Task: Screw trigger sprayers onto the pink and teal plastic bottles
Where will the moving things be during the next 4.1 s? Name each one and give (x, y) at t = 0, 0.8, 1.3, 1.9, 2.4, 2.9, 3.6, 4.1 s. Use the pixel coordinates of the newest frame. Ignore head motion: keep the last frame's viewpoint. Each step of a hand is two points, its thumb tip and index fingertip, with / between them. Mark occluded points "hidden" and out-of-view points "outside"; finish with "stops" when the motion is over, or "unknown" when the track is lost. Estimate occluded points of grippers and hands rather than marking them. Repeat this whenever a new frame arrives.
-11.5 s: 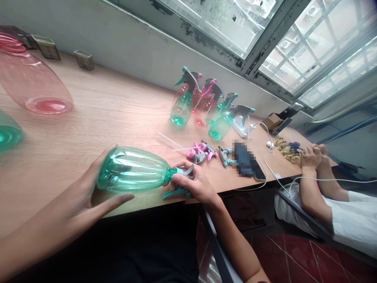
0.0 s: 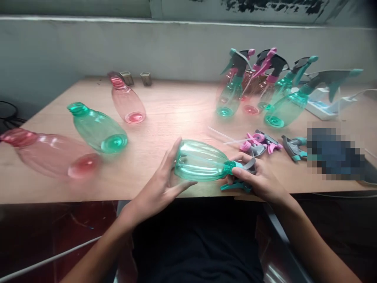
teal plastic bottle: (200, 161) (199, 163) (201, 158) (202, 158) (204, 156) (202, 162) (180, 223) (162, 213)
teal and grey trigger sprayer: (244, 173) (239, 176) (240, 174) (241, 174) (243, 175) (241, 177) (253, 212) (236, 197)
left hand: (197, 181)/(182, 138) (194, 185)/(176, 140) (190, 179)/(180, 146) (186, 172)/(181, 157) (188, 174)/(183, 151) (194, 182)/(183, 144) (153, 207)/(166, 185) (120, 207)/(135, 190)
right hand: (230, 170)/(228, 167) (227, 170)/(225, 170) (228, 167)/(226, 171) (228, 166)/(228, 168) (234, 160)/(230, 168) (239, 156)/(224, 167) (242, 196)/(224, 200) (223, 204)/(213, 188)

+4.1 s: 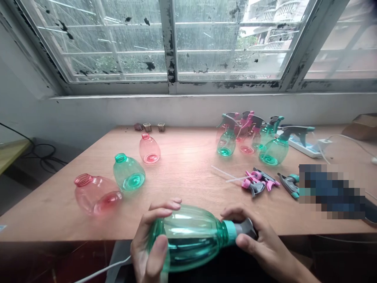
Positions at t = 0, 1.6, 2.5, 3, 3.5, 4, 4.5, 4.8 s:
teal plastic bottle: (188, 237) (254, 152) stops
teal and grey trigger sprayer: (243, 232) (259, 131) stops
pink plastic bottle: (150, 149) (150, 149) (207, 182) (227, 223) (186, 202) (195, 203) (191, 199) (190, 198)
right hand: (233, 236)/(224, 223) (209, 122)/(212, 110) (196, 187)/(203, 171) (236, 256)/(248, 208) (254, 178)/(257, 171) (262, 181)/(263, 174) (261, 182)/(269, 167) (259, 185)/(261, 172)

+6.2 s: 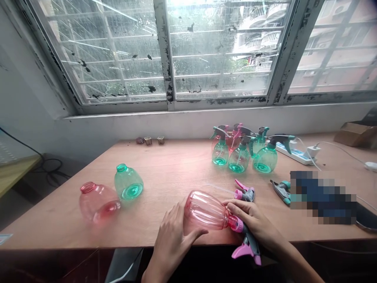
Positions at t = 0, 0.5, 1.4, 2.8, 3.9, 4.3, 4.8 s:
pink plastic bottle: (207, 211) (203, 204) (202, 199) stops
pink and grey trigger sprayer: (247, 238) (241, 229) (237, 217) (239, 215) (239, 214) (240, 212) (240, 210)
left hand: (204, 226)/(190, 197) (201, 218)/(187, 197) (196, 215)/(186, 198) stops
right hand: (227, 204)/(220, 204) (227, 205)/(223, 201) (227, 204)/(226, 198) (226, 212)/(227, 208) stops

